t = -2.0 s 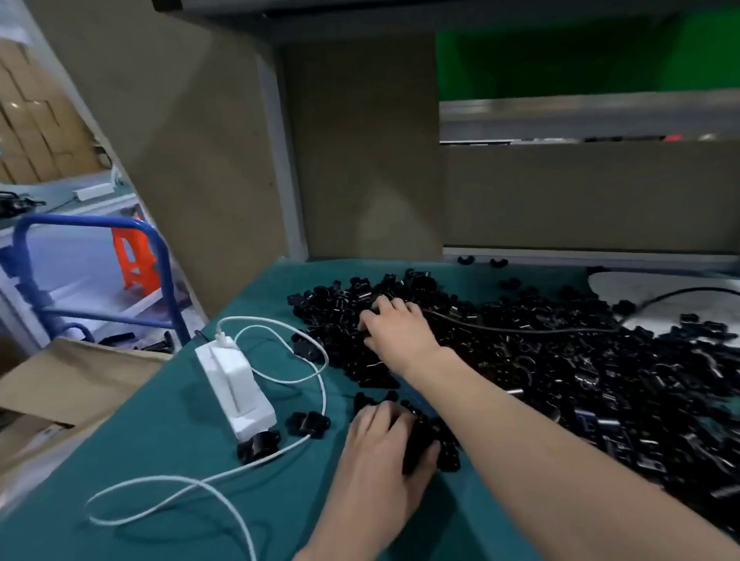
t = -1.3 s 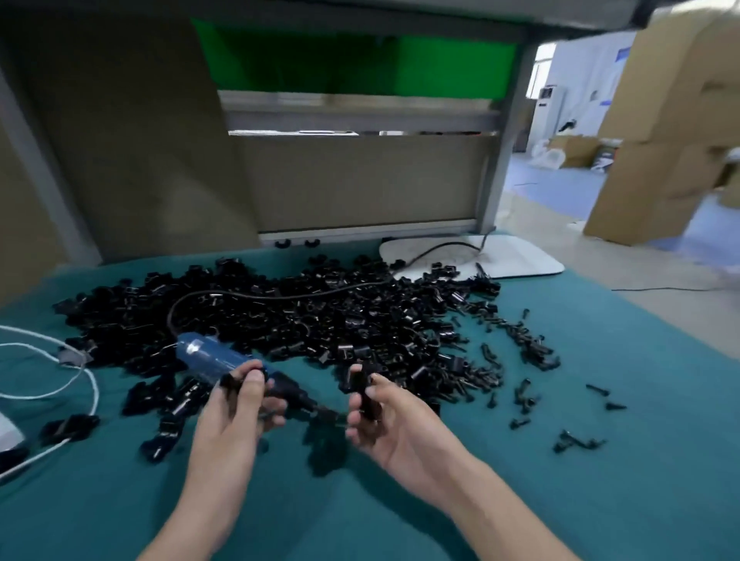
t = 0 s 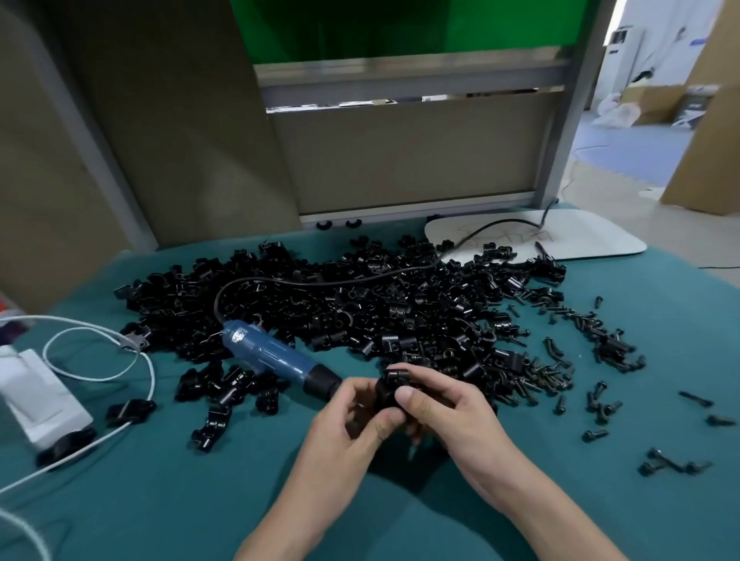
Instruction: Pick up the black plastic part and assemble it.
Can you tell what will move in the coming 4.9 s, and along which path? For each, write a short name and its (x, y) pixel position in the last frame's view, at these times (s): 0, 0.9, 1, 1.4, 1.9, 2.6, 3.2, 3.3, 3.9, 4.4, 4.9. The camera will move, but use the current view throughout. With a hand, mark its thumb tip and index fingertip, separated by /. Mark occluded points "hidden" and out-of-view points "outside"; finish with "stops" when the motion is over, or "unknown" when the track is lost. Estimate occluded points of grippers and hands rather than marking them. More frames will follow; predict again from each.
black plastic clamp: (394, 390) (418, 395) (416, 395) (407, 399) (414, 390) (396, 405) (395, 411) stops
dark metal screw: hidden hidden hidden hidden (461, 326) (371, 385) (368, 396) (368, 397) (371, 393) hidden hidden
left hand: (404, 412)/(396, 393) (432, 347)/(435, 324) (543, 351)/(545, 336) (519, 361)/(527, 356) (452, 325)/(457, 316) (363, 390)/(367, 378) (361, 385)/(371, 392) (363, 388)/(372, 398) (371, 401)/(372, 388) (368, 397)/(372, 403) (370, 400)/(372, 394)
right hand: (403, 389)/(387, 363) (409, 384)/(393, 386) (414, 394)/(400, 379) (405, 395)/(417, 410) (408, 379)/(390, 381) (384, 393)/(375, 377) (384, 404)/(371, 387) (381, 405)/(370, 388) (388, 407)/(373, 388) (384, 412)/(368, 398) (391, 404)/(372, 388)

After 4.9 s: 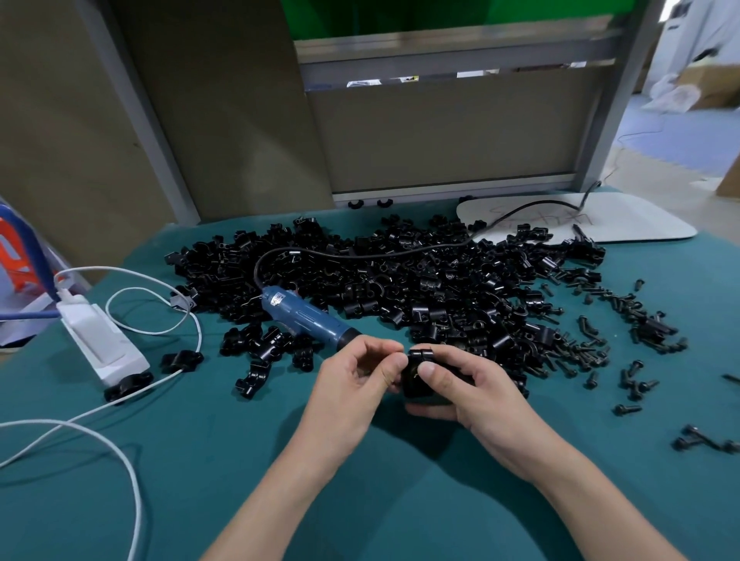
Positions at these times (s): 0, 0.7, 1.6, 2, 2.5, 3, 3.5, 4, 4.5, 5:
black plastic clamp: (424, 372) (423, 381) (424, 383) (425, 383) (428, 381) (426, 383) (431, 376) (442, 359) (443, 359) (437, 369)
dark metal screw: hidden hidden (402, 366) hidden hidden hidden (403, 356) (406, 356) (419, 368) (420, 371)
left hand: (402, 359)/(404, 353) (404, 350)/(396, 380) (397, 351)/(396, 380) (400, 365)/(403, 369) (401, 356)/(399, 376) (405, 364)/(399, 348) (394, 358)/(393, 348) (402, 361)/(399, 350) (410, 373)/(410, 363) (420, 378)/(418, 377)
right hand: (423, 360)/(404, 347) (417, 371)/(396, 353) (417, 373)/(397, 364) (420, 375)/(402, 365) (421, 373)/(402, 359) (418, 373)/(400, 360) (427, 360)/(407, 348) (451, 336)/(422, 335) (451, 338)/(422, 337) (436, 350)/(414, 347)

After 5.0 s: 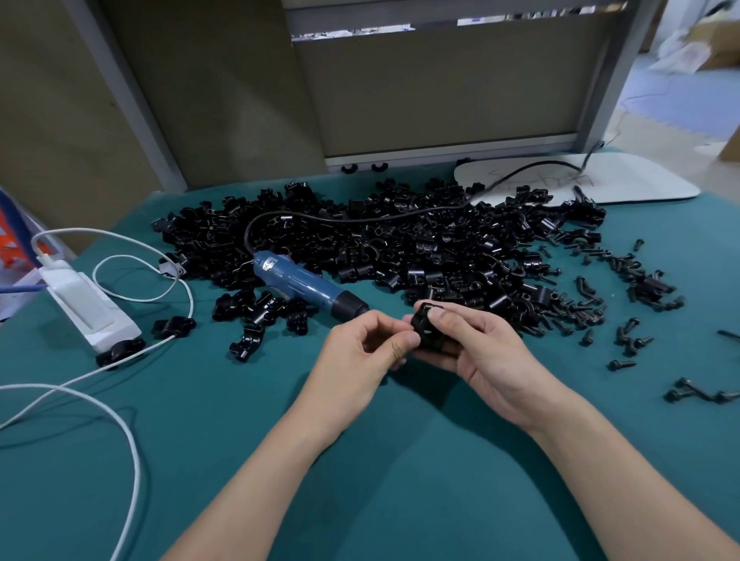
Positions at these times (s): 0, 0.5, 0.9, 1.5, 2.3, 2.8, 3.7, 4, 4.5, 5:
black plastic clamp: (432, 327) (434, 328) (437, 327) (434, 338) (434, 338) (453, 315) (431, 331) stops
dark metal screw: (416, 329) (417, 333) (419, 335) hidden hidden hidden (393, 307) (400, 316) (398, 321) (397, 326)
left hand: (416, 337)/(414, 336) (414, 336)/(416, 333) (419, 339)/(418, 330) (410, 358)/(409, 357) (411, 353)/(417, 370) (391, 312)/(396, 302) (375, 310)/(396, 299) (390, 317)/(396, 303) (393, 317)/(400, 317) (387, 309)/(393, 338)
right hand: (432, 308)/(409, 306) (434, 307)/(411, 309) (437, 304)/(415, 309) (424, 325)/(410, 317) (426, 329)/(411, 318) (461, 295)/(434, 295) (419, 326)/(407, 304) (413, 331)/(405, 305) (410, 340)/(400, 319) (413, 345)/(403, 320)

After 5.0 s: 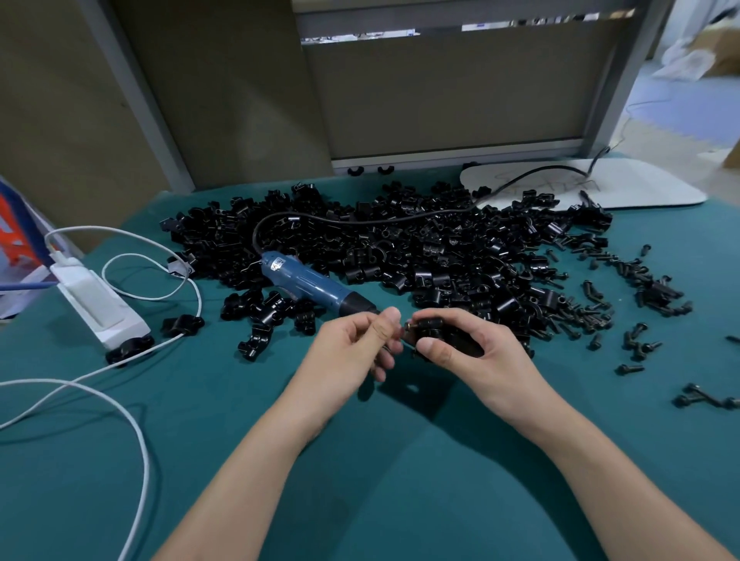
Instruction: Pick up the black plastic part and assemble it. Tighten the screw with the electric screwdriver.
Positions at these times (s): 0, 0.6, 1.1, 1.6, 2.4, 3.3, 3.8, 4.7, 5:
blue electric screwdriver: (324, 290) (324, 290) (324, 290) (329, 294) (338, 231) (329, 267) stops
black plastic clamp: (438, 338) (437, 344) (435, 345) (445, 328) (481, 293) (456, 309) (461, 310) stops
left hand: (397, 310)/(402, 339) (410, 334)/(410, 336) (405, 328)/(407, 348) (324, 275)/(320, 300) (343, 206)/(343, 217) (331, 235)/(327, 247) (336, 241)/(330, 251) stops
right hand: (422, 346)/(413, 321) (421, 347)/(410, 327) (416, 355)/(406, 328) (435, 322)/(422, 303) (496, 279)/(467, 271) (449, 299)/(438, 286) (453, 302)/(442, 287) (455, 299)/(443, 290) (459, 296)/(445, 289)

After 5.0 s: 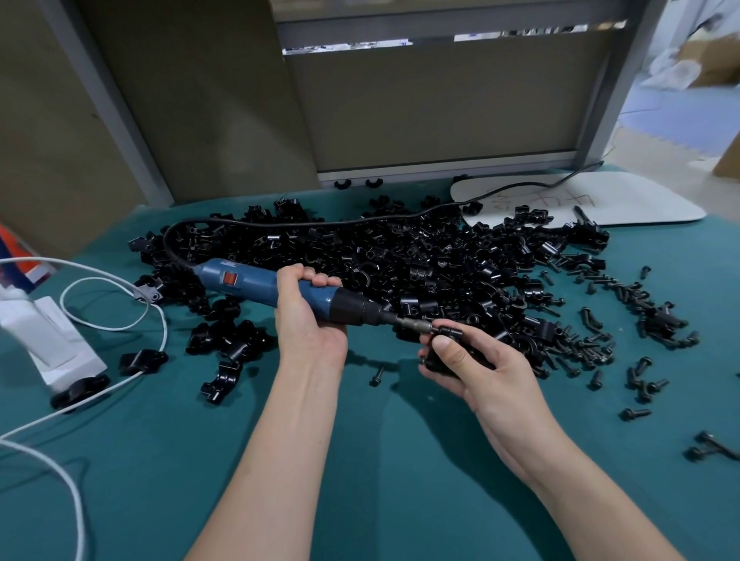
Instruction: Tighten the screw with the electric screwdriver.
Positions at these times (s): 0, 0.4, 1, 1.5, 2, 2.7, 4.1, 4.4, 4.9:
blue electric screwdriver: (304, 295) (306, 303) (301, 294) (303, 299) (304, 299) (305, 302) (313, 290) (313, 291) (323, 298)
black plastic clamp: (450, 352) (449, 354) (450, 356) (449, 355) (449, 355) (447, 355) (466, 340) stops
left hand: (313, 262)/(305, 276) (313, 269)/(306, 283) (313, 261)/(308, 278) (312, 265)/(306, 283) (312, 267)/(304, 280) (312, 271)/(304, 283) (322, 257)/(314, 268) (322, 258)/(314, 269) (333, 268)/(326, 279)
right hand: (445, 337)/(430, 325) (446, 340)/(430, 326) (449, 337)/(428, 329) (448, 341)/(429, 330) (446, 341)/(429, 330) (445, 340)/(429, 322) (472, 325)/(456, 312) stops

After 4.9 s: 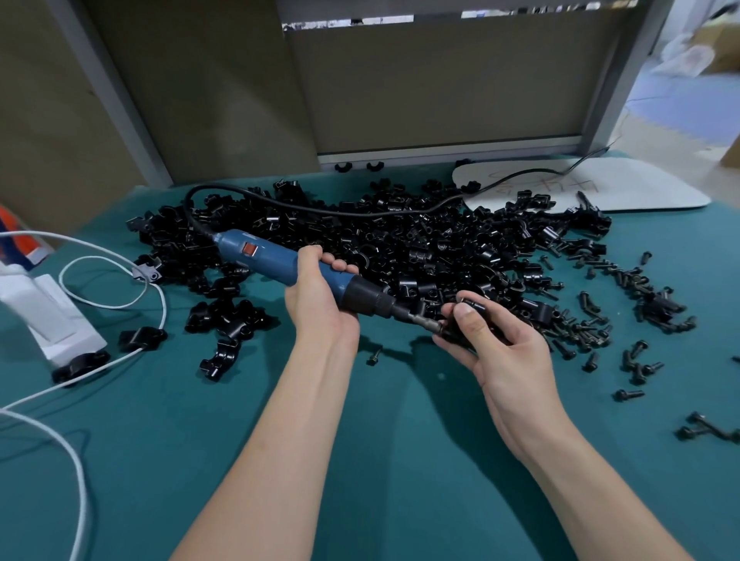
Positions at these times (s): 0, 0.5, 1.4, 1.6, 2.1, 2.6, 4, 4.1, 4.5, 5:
blue electric screwdriver: (321, 278) (323, 278) (323, 279) (323, 279) (324, 279) (326, 283) (317, 282) (317, 283) (311, 289) (320, 291)
black plastic clamp: (465, 324) (462, 332) (461, 330) (460, 330) (460, 332) (459, 334) (463, 327) (465, 326) (456, 338) (460, 338)
left hand: (331, 248)/(324, 259) (335, 246)/(326, 257) (337, 248)/(327, 260) (337, 247)/(326, 259) (339, 249)/(328, 261) (339, 251)/(328, 262) (322, 246)/(316, 262) (320, 248)/(313, 261) (307, 252)/(301, 264) (324, 255)/(317, 265)
right hand: (467, 309)/(457, 294) (471, 315)/(456, 304) (469, 313)/(453, 304) (467, 312)/(452, 305) (465, 314)/(452, 305) (462, 316)/(450, 308) (435, 323)/(439, 293) (443, 321)/(444, 291) (430, 343)/(426, 310) (434, 340)/(431, 308)

